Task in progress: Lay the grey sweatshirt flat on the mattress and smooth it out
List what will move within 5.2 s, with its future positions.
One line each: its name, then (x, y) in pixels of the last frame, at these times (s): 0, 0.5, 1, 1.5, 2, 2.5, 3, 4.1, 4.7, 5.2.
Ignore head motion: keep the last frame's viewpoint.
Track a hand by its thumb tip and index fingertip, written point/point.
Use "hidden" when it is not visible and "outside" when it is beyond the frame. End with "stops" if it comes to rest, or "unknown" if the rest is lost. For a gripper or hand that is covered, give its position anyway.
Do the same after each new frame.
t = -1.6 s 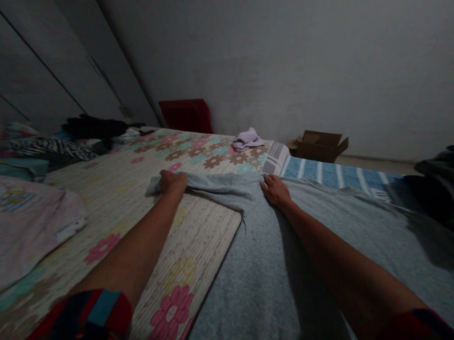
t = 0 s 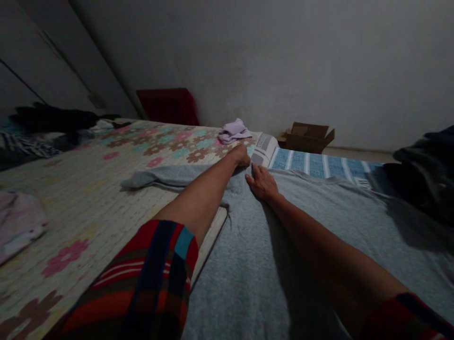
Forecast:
grey sweatshirt: (302, 269) (301, 271) (298, 269) (292, 266) (290, 261) (299, 257) (295, 249) (310, 262) (333, 288) (343, 311)
left hand: (244, 169)/(245, 162) (236, 163)/(239, 160) (217, 198)/(220, 197) (244, 189)/(249, 180) (246, 184)/(241, 172) (292, 184)/(282, 175) (287, 182)/(274, 173) (297, 185)/(285, 172) (291, 310)/(279, 266) (276, 330)/(266, 279)
right hand: (246, 176)/(251, 165) (245, 177)/(249, 168) (243, 177)/(249, 169) (245, 175)/(249, 166) (264, 176)/(265, 176) (354, 190)/(356, 189) (358, 187)/(361, 183) (360, 195)/(359, 195) outside/(422, 318) outside

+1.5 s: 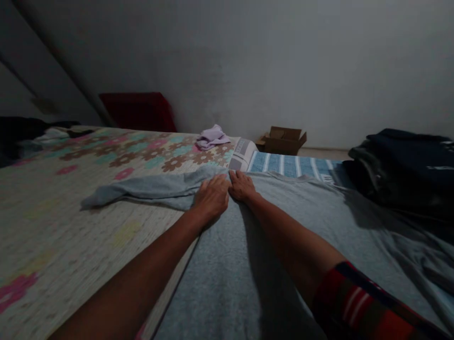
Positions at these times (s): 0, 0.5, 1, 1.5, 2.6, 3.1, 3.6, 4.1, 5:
grey sweatshirt: (273, 264) (272, 260) (281, 256) (277, 248) (290, 258) (306, 278) (313, 296) (318, 302) (321, 304)
left hand: (224, 196)/(229, 187) (226, 190)/(222, 179) (270, 187)/(261, 179) (265, 186)/(254, 177) (273, 187)/(262, 176) (270, 306)/(260, 267) (257, 329)/(247, 281) (258, 339)/(247, 289) (233, 307)/(238, 316)
right hand: (225, 182)/(229, 173) (243, 182)/(245, 181) (322, 188)/(324, 186) (326, 184)/(328, 181) (327, 192)/(326, 192) (395, 339)/(374, 290) outside outside outside

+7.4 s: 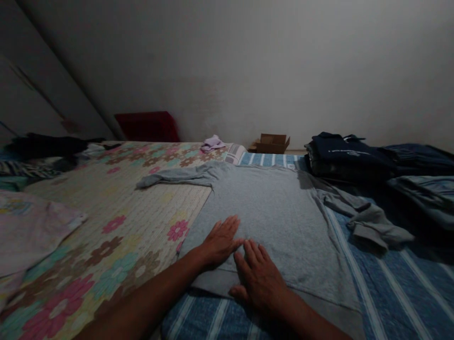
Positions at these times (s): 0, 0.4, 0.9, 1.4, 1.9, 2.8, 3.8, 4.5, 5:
left hand: (242, 240)/(241, 222) (242, 243)/(240, 223) (253, 239)/(249, 222) (251, 239)/(249, 222) (251, 238)/(249, 222) (249, 244)/(250, 225) (258, 248)/(253, 225) (262, 255)/(259, 230) (255, 247)/(247, 225)
right hand: (230, 295)/(235, 254) (237, 288)/(241, 254) (260, 259)/(258, 254) (311, 232)/(308, 227) (330, 230)/(335, 239) (338, 230)/(340, 236) (340, 268)/(342, 256) (290, 239)/(291, 221) (284, 249)/(289, 227)

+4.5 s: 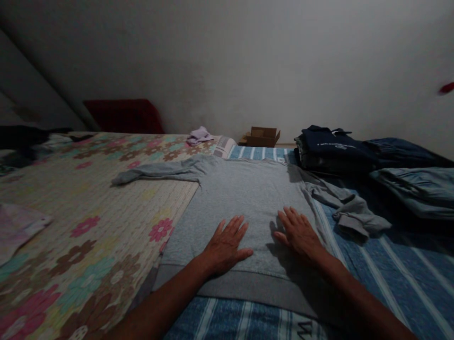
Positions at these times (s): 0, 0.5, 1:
left hand: (251, 252)/(248, 226) (244, 244)/(236, 221) (224, 241)/(216, 223)
right hand: (278, 234)/(280, 216) (273, 243)/(278, 221) (264, 245)/(269, 220)

